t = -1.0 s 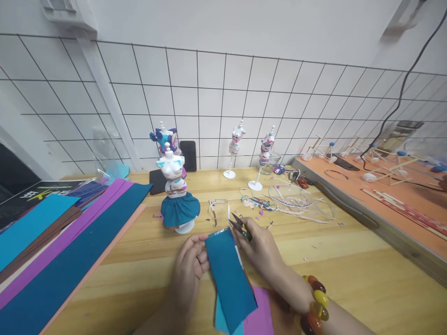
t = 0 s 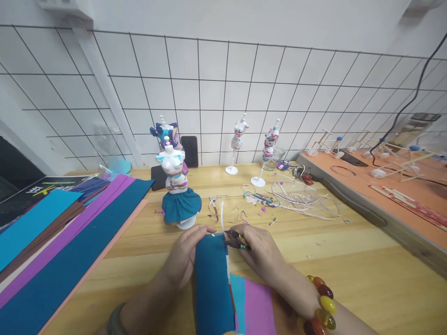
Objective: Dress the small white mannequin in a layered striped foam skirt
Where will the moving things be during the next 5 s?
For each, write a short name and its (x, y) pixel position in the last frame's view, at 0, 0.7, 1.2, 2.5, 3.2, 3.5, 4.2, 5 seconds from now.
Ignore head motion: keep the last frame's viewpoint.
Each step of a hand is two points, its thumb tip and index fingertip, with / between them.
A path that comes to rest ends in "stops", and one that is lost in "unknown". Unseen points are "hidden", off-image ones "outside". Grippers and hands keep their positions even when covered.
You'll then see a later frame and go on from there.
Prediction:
yellow and black thread snips: (237, 240) (244, 224) (243, 227) (233, 247) (230, 247) (229, 247) (229, 247) (252, 219)
stack of sheets with dark teal top: (213, 284) (211, 290) (218, 293) (219, 288) (221, 291) (221, 291) (221, 291) (217, 286)
thin roll of tape: hidden (241, 243) (240, 246) (237, 235) (237, 235) (237, 235) (237, 235) (252, 207)
left hand: (210, 226)/(216, 231) (219, 237)/(215, 245) (227, 246)/(227, 254) (216, 238)/(218, 241) (219, 243)/(221, 251) (218, 241)/(220, 248) (218, 242)/(219, 249) (214, 234)/(211, 242)
right hand: (238, 240)/(231, 239) (232, 230)/(237, 227) (227, 231)/(233, 233) (229, 236)/(232, 265) (227, 235)/(229, 263) (227, 234)/(230, 263) (226, 233)/(229, 259) (249, 220)/(256, 224)

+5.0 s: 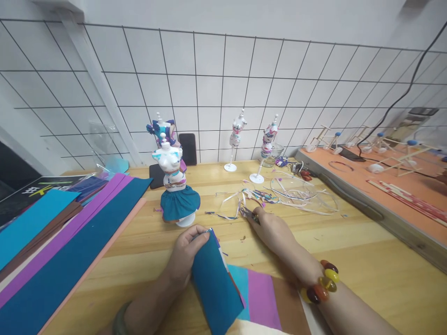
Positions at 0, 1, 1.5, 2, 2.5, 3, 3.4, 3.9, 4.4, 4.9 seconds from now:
yellow and black thread snips: (251, 216) (268, 226) stops
stack of sheets with dark teal top: (217, 282) (217, 292) (198, 302) (203, 312) (206, 321) (208, 310) (207, 297) (205, 303) (206, 314) (205, 319)
multicolored striped strip: (278, 301) (278, 301) (297, 305) (286, 297) (287, 315) (286, 305) (290, 303) (295, 293) (285, 302) (282, 303)
thin roll of tape: (251, 204) (258, 213) stops
left hand: (213, 231)/(211, 239) (216, 237)/(211, 244) (217, 251)/(213, 255) (227, 284)/(229, 285) (230, 298)/(231, 281) (230, 282)/(232, 265) (229, 259)/(226, 263) (232, 274)/(225, 277) (233, 288)/(216, 289) (231, 287)/(212, 288)
right hand: (248, 217)/(255, 220) (275, 243)/(271, 240) (280, 282)/(272, 283) (253, 268)/(254, 275) (237, 304)/(247, 309) (240, 280)/(247, 286) (244, 279)/(247, 285) (252, 272)/(250, 273) (237, 272)/(229, 270) (236, 269)/(223, 263)

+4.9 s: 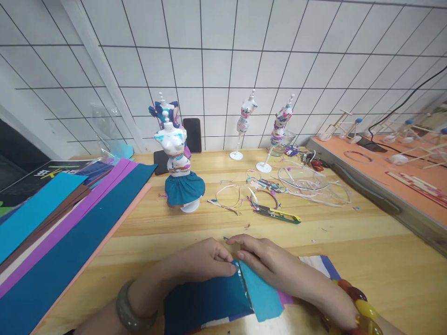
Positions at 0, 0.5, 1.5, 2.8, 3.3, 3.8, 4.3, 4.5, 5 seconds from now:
stack of sheets with dark teal top: (207, 299) (206, 302) (205, 303) (204, 303) (202, 303) (203, 303) (202, 305) stops
left hand: (234, 271)/(215, 271) (231, 272)/(217, 275) (231, 275)/(216, 274) (232, 281)/(215, 274) (233, 277)/(219, 276) (230, 279)/(217, 279) (231, 280)/(216, 278) (236, 284)/(223, 284) (239, 284)/(213, 271)
right hand: (240, 255)/(226, 248) (240, 262)/(222, 246) (239, 265)/(222, 252) (238, 265)/(221, 248) (235, 264)/(218, 249) (241, 266)/(225, 250) (241, 276)/(225, 253) (242, 279)/(225, 252) (238, 270)/(223, 247)

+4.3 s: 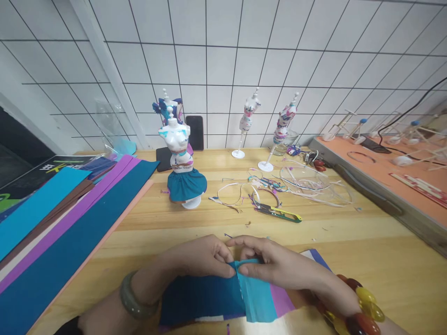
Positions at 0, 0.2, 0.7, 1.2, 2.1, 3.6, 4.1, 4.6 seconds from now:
stack of sheets with dark teal top: (203, 297) (202, 297) (200, 297) (195, 283) (185, 279) (184, 289) (183, 288) (182, 284)
multicolored striped strip: (283, 293) (283, 293) (282, 292) (260, 270) (263, 254) (260, 258) (259, 255) (259, 254)
left hand: (231, 274)/(216, 272) (236, 278)/(223, 278) (239, 278)/(214, 266) (231, 250)/(229, 255) (217, 292)/(233, 259) (227, 274)/(224, 272) (229, 253)/(203, 253) (228, 252)/(202, 253)
right hand: (241, 271)/(226, 248) (242, 274)/(225, 248) (238, 265)/(224, 242) (243, 316)/(226, 243) (240, 276)/(229, 276) (241, 280)/(231, 289) (239, 278)/(240, 295) (238, 281)/(242, 297)

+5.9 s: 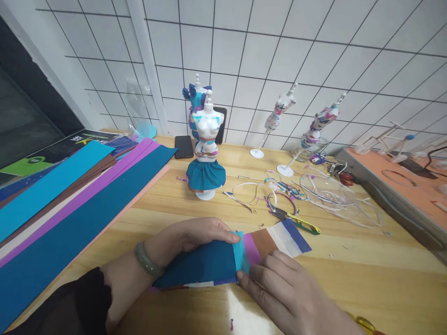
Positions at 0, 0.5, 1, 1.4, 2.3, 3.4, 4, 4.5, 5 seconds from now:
stack of sheets with dark teal top: (198, 266) (198, 267) (196, 275) (195, 274) (188, 276) (202, 274) (219, 278) (228, 275) (225, 248)
multicolored striped strip: (267, 246) (267, 246) (267, 248) (267, 249) (260, 261) (293, 270) (306, 268) stops
left hand: (243, 240)/(232, 253) (242, 231)/(233, 250) (239, 263)/(238, 261) (243, 246)/(226, 251) (230, 284)/(246, 265) (232, 277)/(234, 267) (230, 289)/(239, 272) (230, 293)/(243, 272) (219, 248)/(228, 235)
right hand: (253, 283)/(241, 282) (259, 289)/(240, 282) (255, 293)/(241, 294) (250, 293)/(243, 296) (263, 243)/(253, 231) (302, 255)/(294, 246) (270, 244)/(263, 237) (259, 255)/(250, 244) (271, 242)/(264, 234)

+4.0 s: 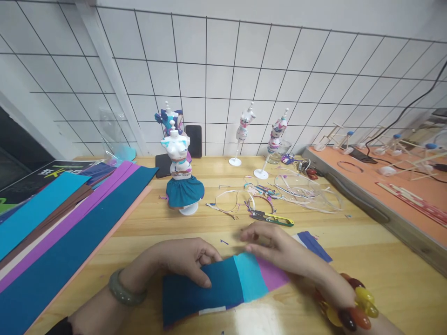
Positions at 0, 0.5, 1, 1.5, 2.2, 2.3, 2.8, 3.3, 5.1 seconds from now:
stack of sheets with dark teal top: (203, 291) (213, 286) (209, 260) (201, 258) stops
left hand: (213, 300)/(223, 280) (212, 303)/(226, 280) (203, 261)/(212, 246) (237, 265)/(245, 242) (242, 292)/(253, 257) (243, 304)/(254, 262) (240, 301)/(257, 269) (240, 300)/(257, 269) unknown
right hand: (247, 247)/(242, 241) (241, 260)/(232, 251) (249, 245)/(244, 239) (248, 243)/(246, 243) (267, 265)/(257, 240) (268, 290)/(262, 248) (314, 279)/(319, 249) (336, 265)/(336, 245) (252, 250)/(246, 259)

